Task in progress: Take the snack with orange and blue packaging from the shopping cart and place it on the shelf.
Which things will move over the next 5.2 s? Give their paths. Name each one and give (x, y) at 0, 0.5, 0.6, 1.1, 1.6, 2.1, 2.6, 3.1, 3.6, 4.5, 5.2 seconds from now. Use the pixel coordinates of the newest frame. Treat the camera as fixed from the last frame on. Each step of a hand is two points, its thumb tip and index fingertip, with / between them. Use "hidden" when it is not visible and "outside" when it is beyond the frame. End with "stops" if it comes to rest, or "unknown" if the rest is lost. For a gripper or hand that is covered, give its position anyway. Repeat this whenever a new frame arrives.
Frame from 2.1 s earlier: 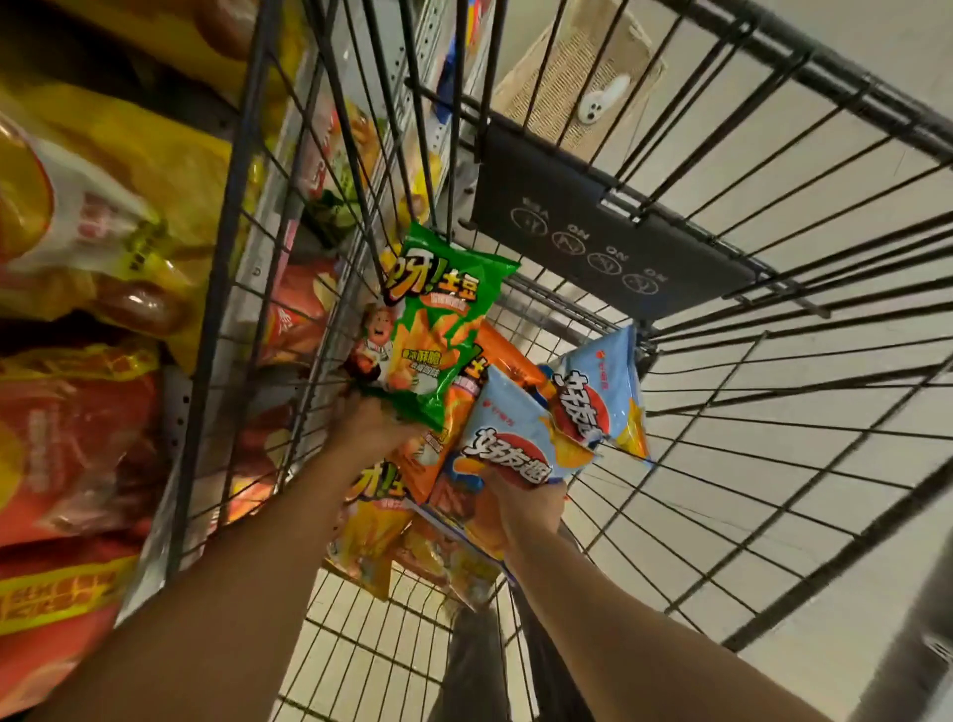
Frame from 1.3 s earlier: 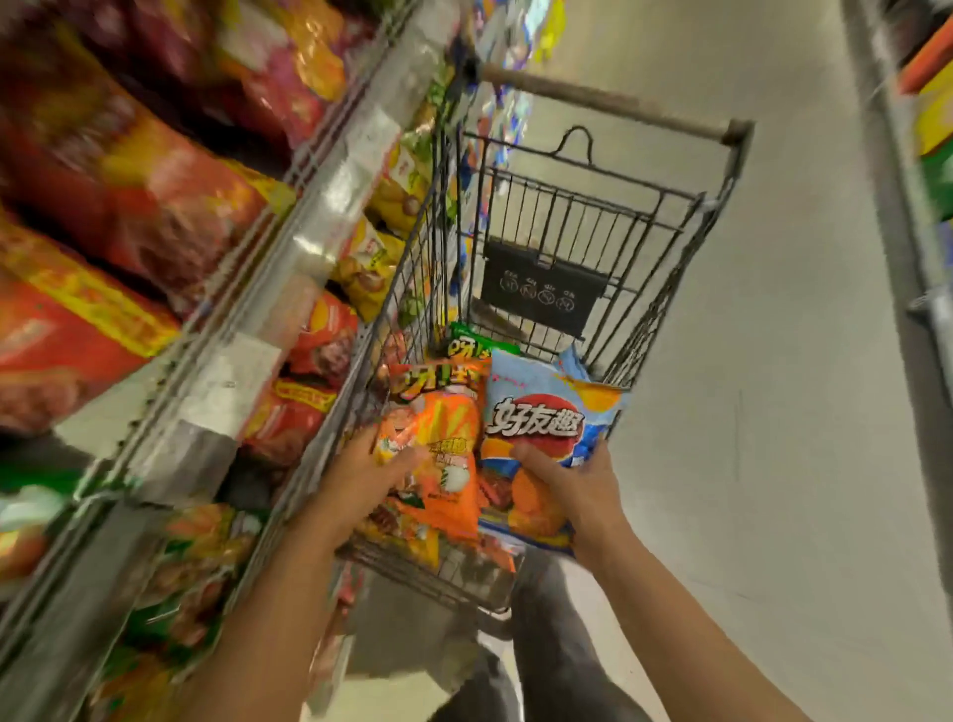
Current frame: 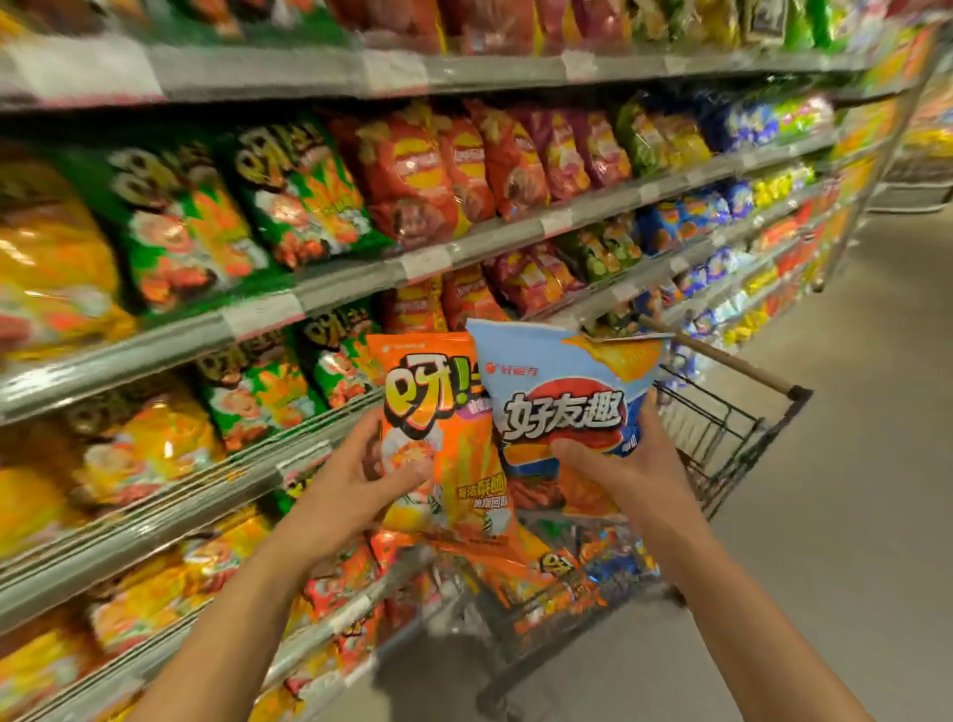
orange potato stick bag: (444, 439) outside outside hidden hidden hidden hidden hidden hidden hidden hidden
blue steak chip bag: (566, 423) outside outside hidden hidden hidden hidden hidden hidden hidden hidden
left hand: (431, 460)/(415, 395) outside outside unknown
right hand: (553, 446)/(594, 381) outside outside unknown

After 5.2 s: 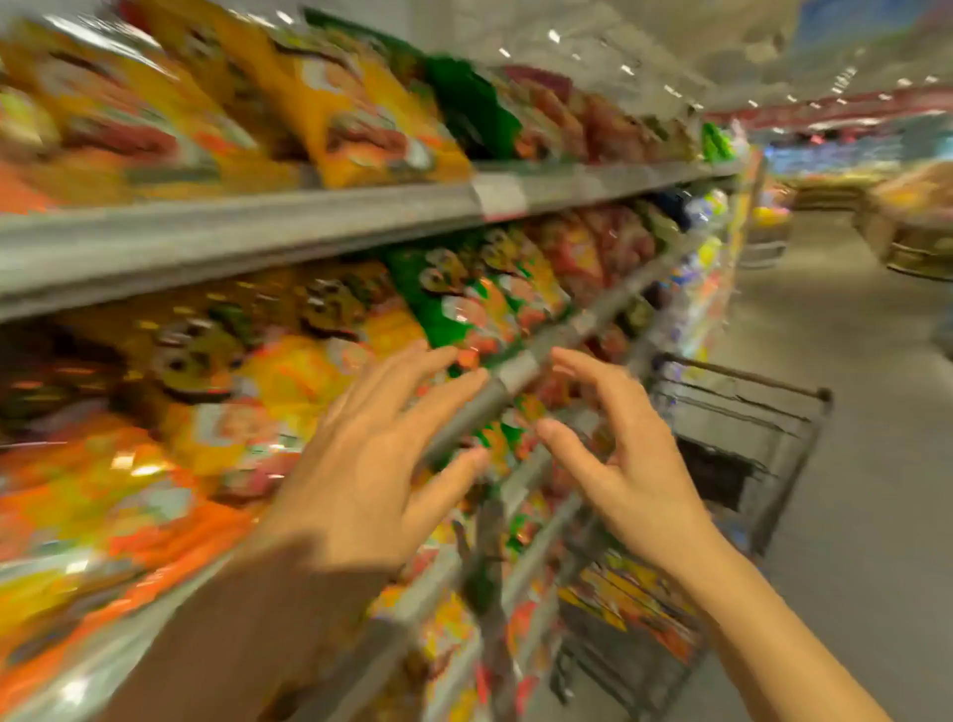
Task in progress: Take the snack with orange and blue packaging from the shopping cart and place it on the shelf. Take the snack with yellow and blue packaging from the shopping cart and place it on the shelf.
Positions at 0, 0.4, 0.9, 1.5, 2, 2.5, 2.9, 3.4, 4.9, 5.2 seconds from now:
yellow potato stick bag: hidden (613, 573) (613, 573) (613, 573) (618, 578) (620, 583) (641, 510) (667, 417) (509, 75) (419, 32)
blue steak chip bag: hidden (707, 541) (707, 541) (707, 541) (707, 541) (697, 513) (717, 453) (736, 426) (617, 147) (564, 93)
left hand: (483, 455)/(480, 383) (660, 463)/(655, 438) (650, 506)/(637, 496) (614, 575)/(590, 548) (622, 580)/(591, 570) (631, 581)/(612, 580) (656, 510)/(619, 500) (691, 422)/(656, 418) (537, 60)/(445, 27) outside
right hand: (536, 425)/(546, 359) (731, 539)/(741, 500) (703, 526)/(709, 509) (687, 536)/(703, 551) (697, 528)/(701, 544) (687, 512)/(706, 517) (728, 440)/(742, 444) (756, 407)/(734, 412) (628, 108)/(584, 107) (575, 43)/(529, 36)

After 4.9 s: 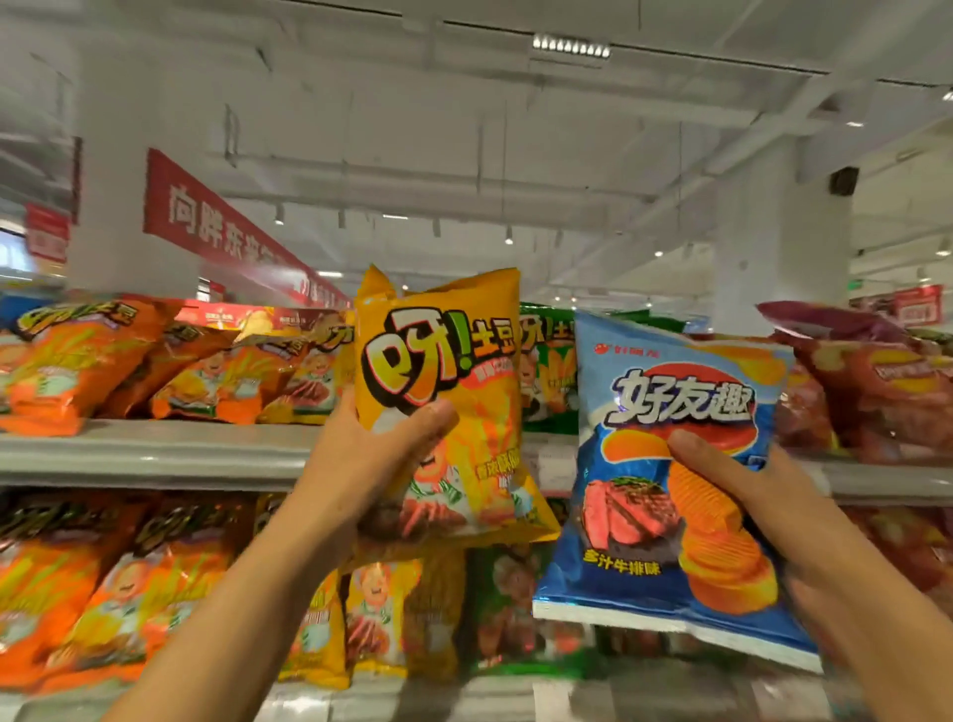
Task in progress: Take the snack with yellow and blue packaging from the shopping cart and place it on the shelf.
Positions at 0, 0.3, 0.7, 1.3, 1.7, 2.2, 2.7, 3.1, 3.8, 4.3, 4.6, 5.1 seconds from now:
yellow potato stick bag: (444, 409) (393, 374) (277, 324) (293, 374) (289, 372) (224, 358) stops
blue steak chip bag: (677, 484) (594, 409) (480, 372) (339, 366) (312, 361) (269, 346) outside outside outside outside outside outside
left hand: (448, 405)/(419, 369) (394, 360)/(372, 338) (283, 307)/(283, 300) (305, 343)/(312, 362) (302, 356)/(274, 316) (243, 358)/(230, 310) outside outside outside outside outside outside
right hand: (676, 442)/(652, 422) (594, 370)/(575, 354) (487, 328)/(475, 307) (380, 330)/(389, 309) (332, 329)/(352, 307) (292, 315)/(300, 293) outside outside outside outside outside outside

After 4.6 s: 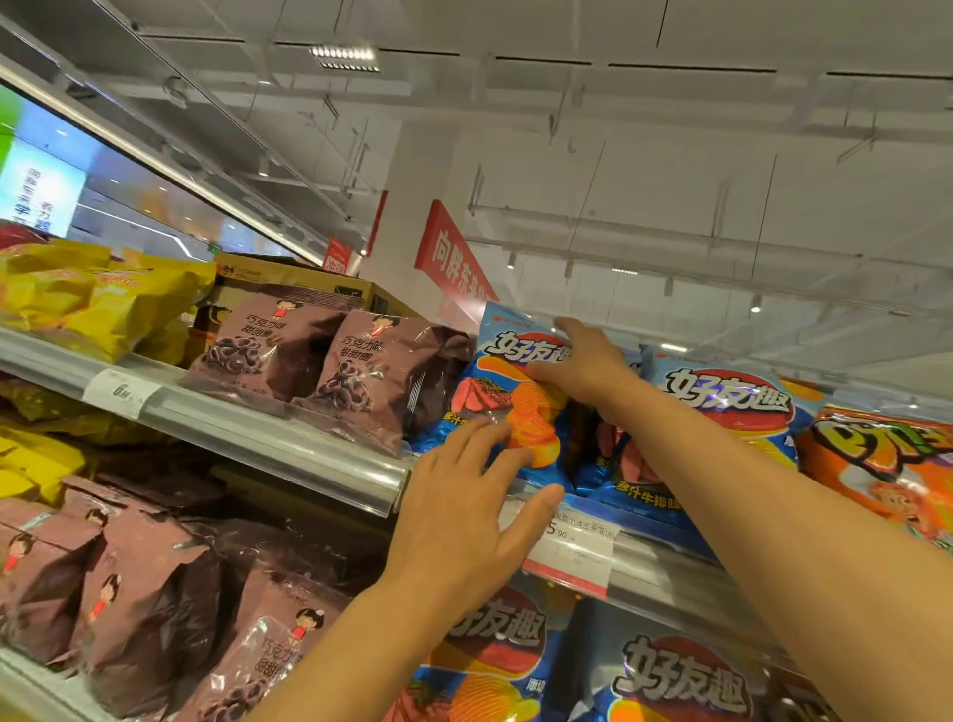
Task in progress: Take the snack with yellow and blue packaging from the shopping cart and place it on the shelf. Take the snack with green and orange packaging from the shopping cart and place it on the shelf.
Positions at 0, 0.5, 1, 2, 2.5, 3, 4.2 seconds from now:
blue steak chip bag: (506, 395) (508, 405) (543, 414) (763, 483) hidden hidden hidden
left hand: (550, 482)/(535, 447) (578, 485)/(556, 409) (648, 493)/(589, 410) outside unknown
right hand: (527, 366)/(549, 324) (543, 368)/(552, 341) (695, 446)/(728, 392) outside unknown

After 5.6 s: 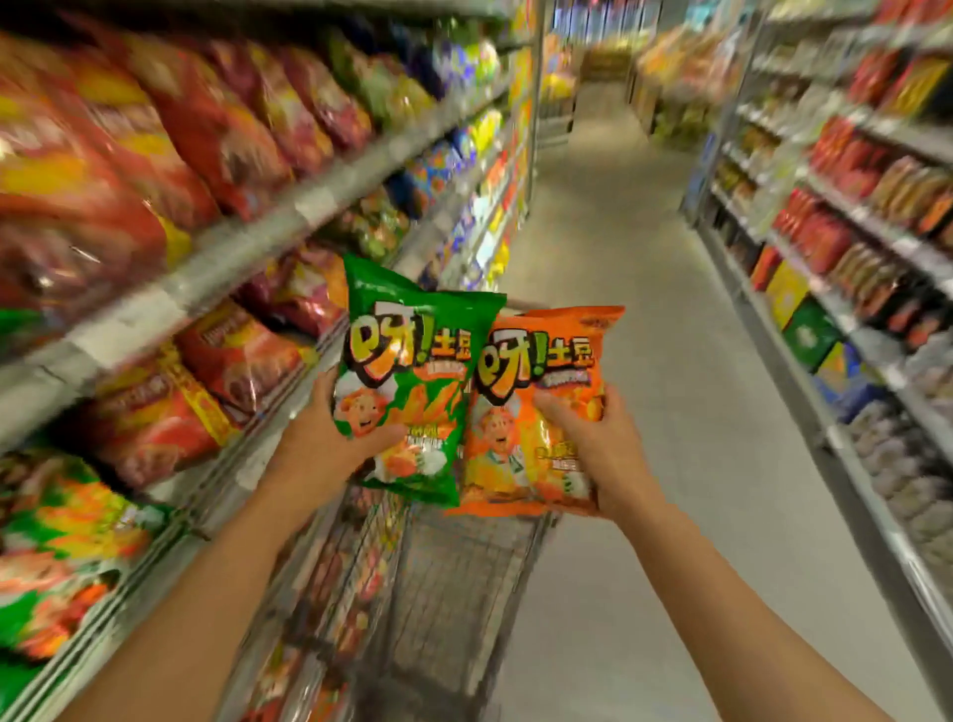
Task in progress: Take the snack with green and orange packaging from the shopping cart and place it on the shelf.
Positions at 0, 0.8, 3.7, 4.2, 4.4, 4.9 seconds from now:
green potato stick bag: (410, 383) (605, 374) hidden hidden hidden hidden
orange potato stick bag: (533, 412) (678, 314) outside outside hidden hidden
left hand: (408, 426)/(361, 361) (326, 479)/(243, 371) unknown
right hand: (539, 395)/(568, 384) (802, 271)/(754, 199) unknown

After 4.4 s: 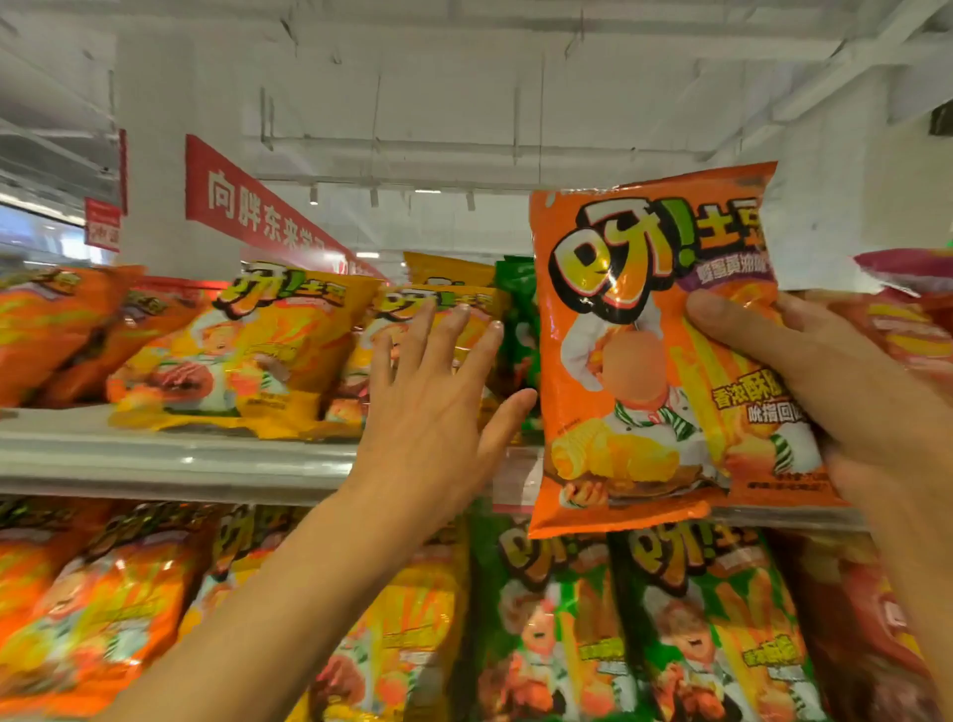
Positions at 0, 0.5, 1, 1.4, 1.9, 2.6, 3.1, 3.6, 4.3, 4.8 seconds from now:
orange potato stick bag: (667, 350) (344, 330) (289, 292) (312, 335) (339, 340) (267, 339) (272, 302) stops
left hand: (512, 381)/(482, 319) outside/(21, 372) outside outside outside outside outside outside outside outside
right hand: (682, 315)/(655, 298) (103, 285)/(139, 284) (88, 254)/(134, 247) (154, 293)/(173, 293) (63, 294)/(202, 264) outside/(37, 269) outside outside outside outside

